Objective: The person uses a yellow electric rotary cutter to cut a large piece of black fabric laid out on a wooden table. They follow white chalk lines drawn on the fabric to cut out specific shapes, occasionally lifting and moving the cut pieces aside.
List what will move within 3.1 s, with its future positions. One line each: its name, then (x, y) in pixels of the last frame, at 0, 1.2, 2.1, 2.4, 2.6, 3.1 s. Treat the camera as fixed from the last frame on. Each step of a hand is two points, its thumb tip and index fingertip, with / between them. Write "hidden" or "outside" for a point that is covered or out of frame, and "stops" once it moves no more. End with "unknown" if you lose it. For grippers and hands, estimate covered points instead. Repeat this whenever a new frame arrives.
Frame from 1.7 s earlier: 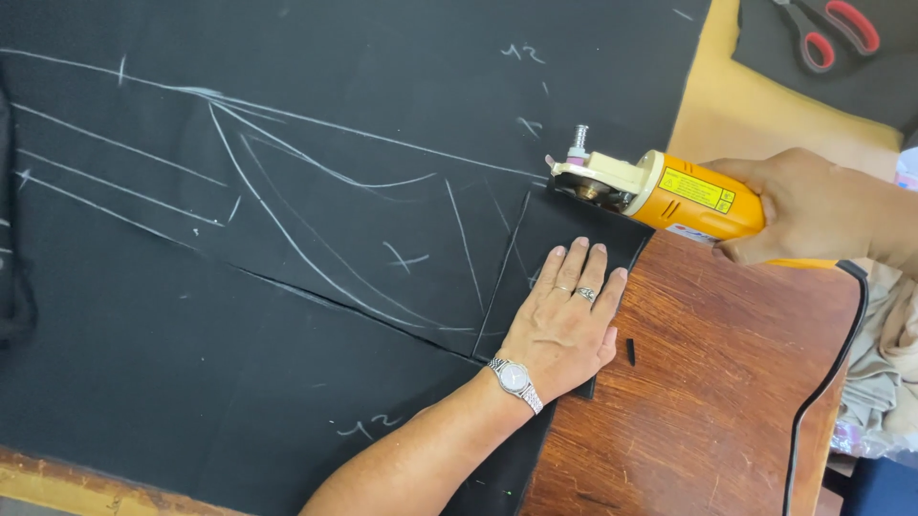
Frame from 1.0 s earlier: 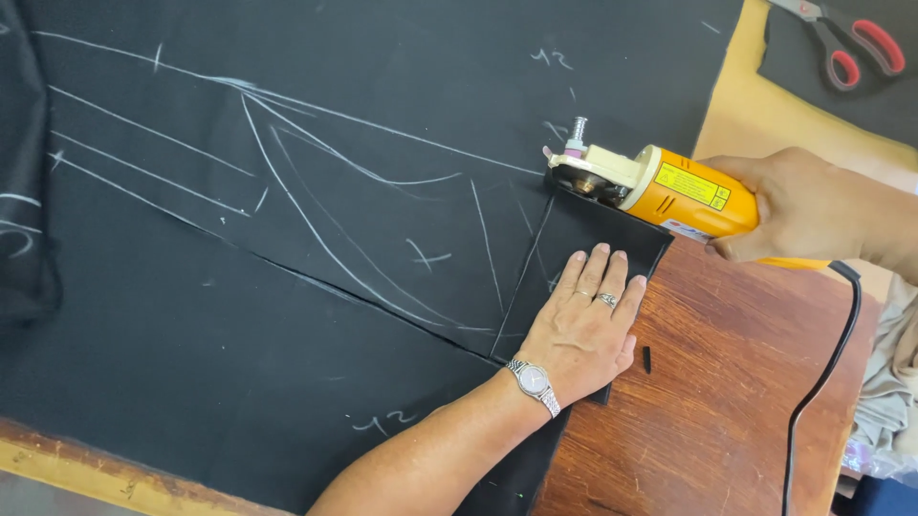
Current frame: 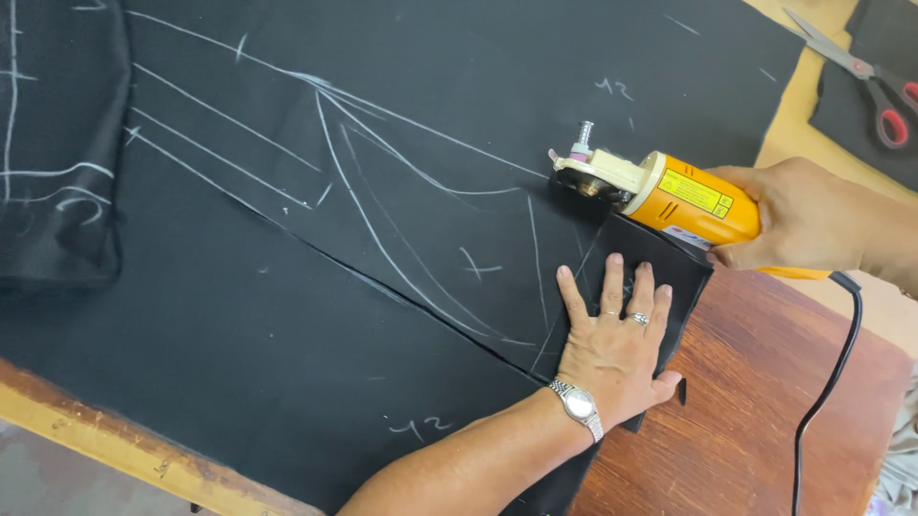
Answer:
yellow electric rotary cutter: (677, 198) (550, 135) (458, 91) (435, 84) (416, 76) (363, 54)
left hand: (678, 380)/(667, 287) (680, 377)/(667, 288) (668, 329)/(676, 291) (677, 346)/(677, 301) (675, 348)/(682, 310) (680, 330)/(675, 282)
right hand: (713, 257)/(687, 189) (581, 193)/(573, 132) (489, 151)/(487, 99) (469, 140)/(467, 91) (452, 134)/(451, 81) (399, 113)/(403, 67)

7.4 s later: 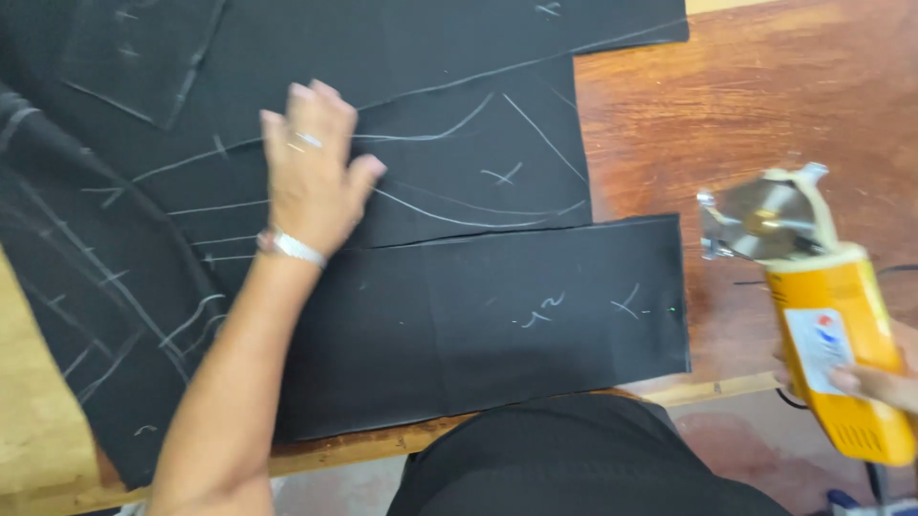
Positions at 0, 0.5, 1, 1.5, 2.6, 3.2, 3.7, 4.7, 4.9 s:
yellow electric rotary cutter: (825, 308) (715, 266) (709, 264) (700, 246) (649, 193) (605, 142) (584, 117) (681, 169) (733, 201)
left hand: (377, 165)/(348, 106) (503, 215)/(528, 205) (528, 210)/(553, 192) (526, 220)/(562, 199) (533, 227)/(559, 205) (533, 224)/(558, 205) (535, 223)/(549, 220) (535, 209)/(541, 214) (579, 233)/(550, 220)
right hand: (913, 370)/(856, 337) (727, 317)/(727, 284) (722, 320)/(730, 290) (712, 297)/(726, 275) (659, 247)/(669, 221) (615, 195)/(624, 166) (597, 169)/(612, 148) (693, 224)/(702, 199) (742, 255)/(751, 227)

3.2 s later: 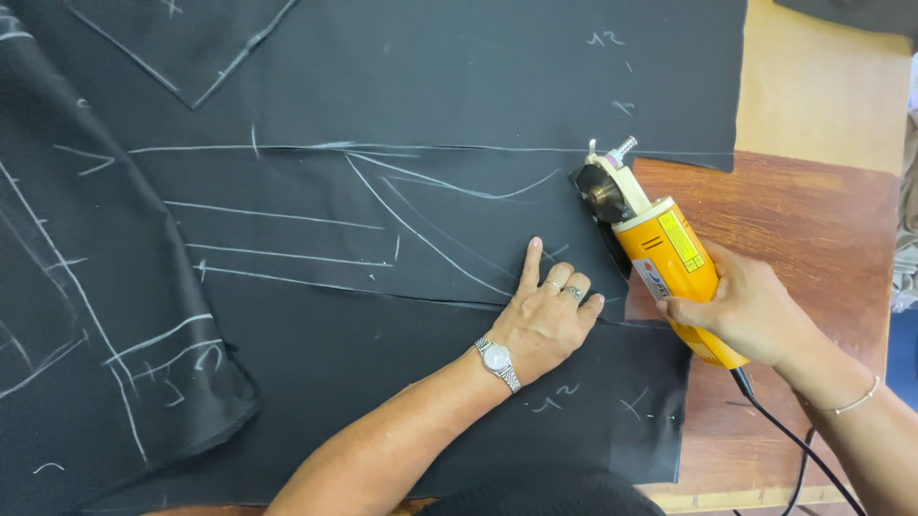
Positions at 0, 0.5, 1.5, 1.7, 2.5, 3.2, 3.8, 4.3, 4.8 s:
yellow electric rotary cutter: (663, 251) (649, 222) (717, 291) (751, 329) (804, 452) (704, 397) (598, 293) (599, 297) (620, 300)
triangular black fabric scrap: hidden hidden (612, 186) (612, 186) (663, 201) (625, 85) (638, 69) (831, 42) outside
left hand: (568, 307)/(599, 295) (572, 307)/(587, 308) (576, 294)/(583, 302) (616, 329)/(588, 307) (630, 189)/(630, 195) (618, 94)/(613, 95) (641, 65)/(651, 46) (784, 41)/(768, 49) (871, 35)/(899, 6)
right hand: (667, 306)/(672, 276) (656, 277)/(665, 257) (724, 347)/(729, 321) (757, 384)/(760, 356) (797, 511)/(785, 458) (711, 464)/(713, 401) (605, 347)/(595, 290) (602, 351)/(592, 284) (633, 361)/(603, 307)

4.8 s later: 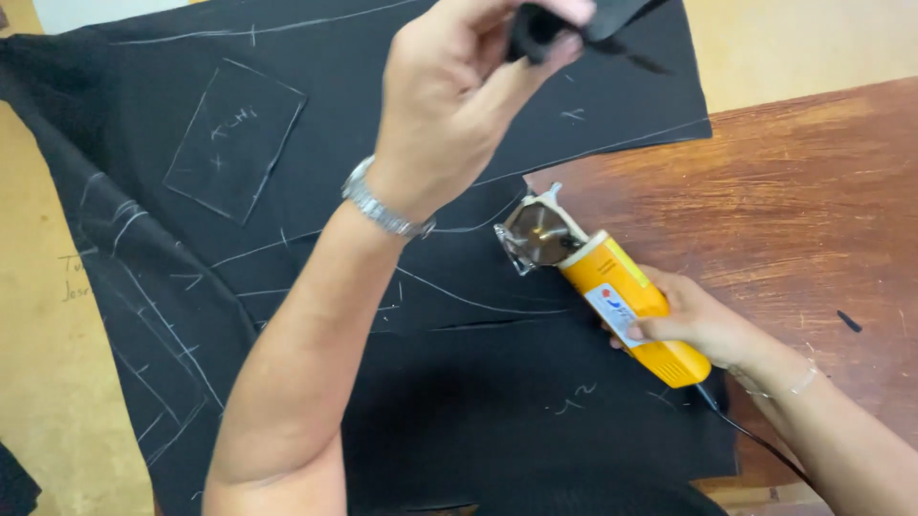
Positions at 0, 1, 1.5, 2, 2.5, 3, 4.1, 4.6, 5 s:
yellow electric rotary cutter: (610, 282) outside outside outside (885, 62) (870, 67) (828, 60) (796, 62) (781, 65)
triangular black fabric scrap: (595, 26) outside hidden hidden hidden hidden hidden hidden hidden
left hand: (574, 41)/(575, 18) outside outside (684, 220)/(679, 191) (721, 180)/(689, 131) (722, 174)/(683, 138) (724, 172)/(685, 139) (722, 170)/(689, 136) (716, 159)/(699, 140)
right hand: (629, 339)/(601, 292) outside outside unknown

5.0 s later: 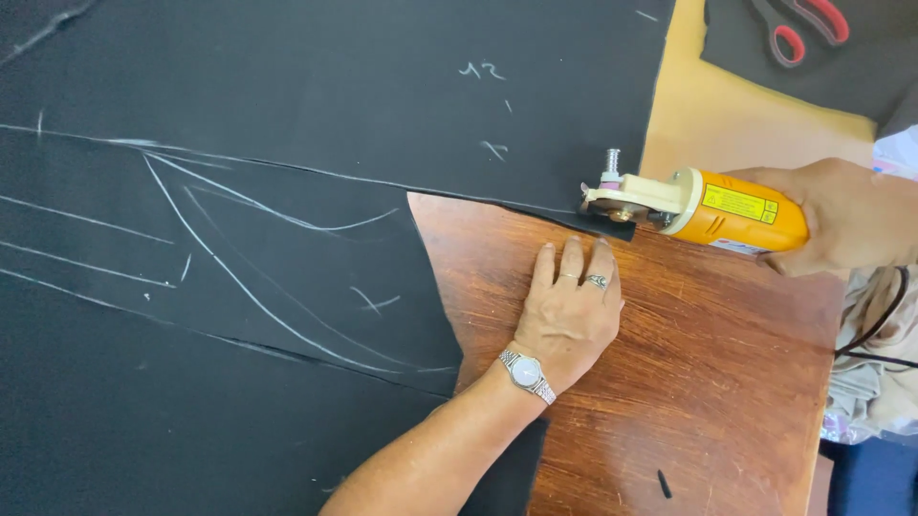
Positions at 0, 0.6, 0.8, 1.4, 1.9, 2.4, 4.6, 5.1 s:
yellow electric rotary cutter: (717, 212) (702, 203) (692, 199) (664, 192) (632, 185) (589, 178) hidden hidden
left hand: (618, 283)/(611, 253) (621, 278)/(614, 265) (624, 281)/(622, 278) (635, 289)/(626, 318) (653, 295)/(630, 322) (656, 298)/(634, 326) outside outside
right hand: (775, 262)/(711, 184) (760, 252)/(699, 177) (752, 249)/(689, 174) (722, 238)/(661, 172) (689, 236)/(633, 169) (645, 229)/(584, 158) unknown

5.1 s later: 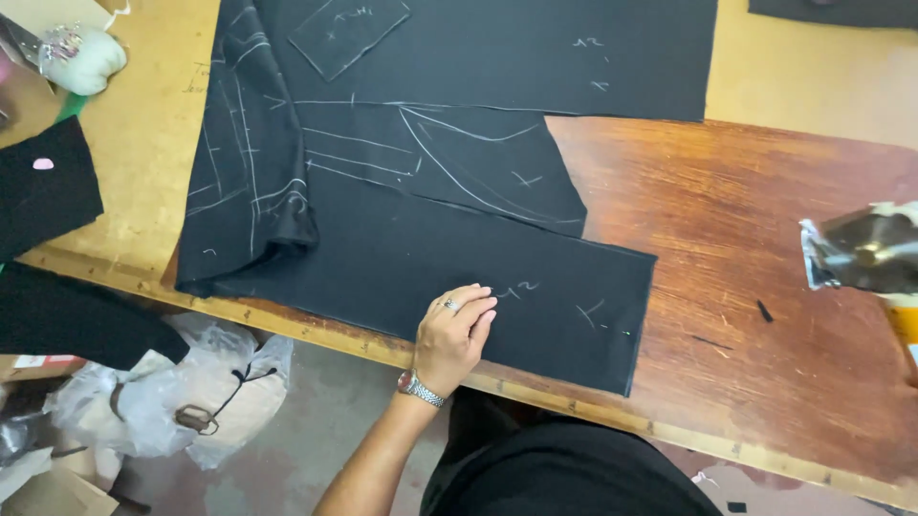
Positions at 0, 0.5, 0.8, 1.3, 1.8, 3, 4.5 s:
yellow electric rotary cutter: hidden hidden (704, 204) (644, 270) (692, 288) (716, 232) (735, 239)
left hand: (494, 313)/(496, 304) (484, 229)/(480, 208) (482, 211)/(477, 183) (432, 200)/(434, 189) (470, 230)/(473, 226) (502, 236)/(503, 222) (545, 209)/(561, 223)

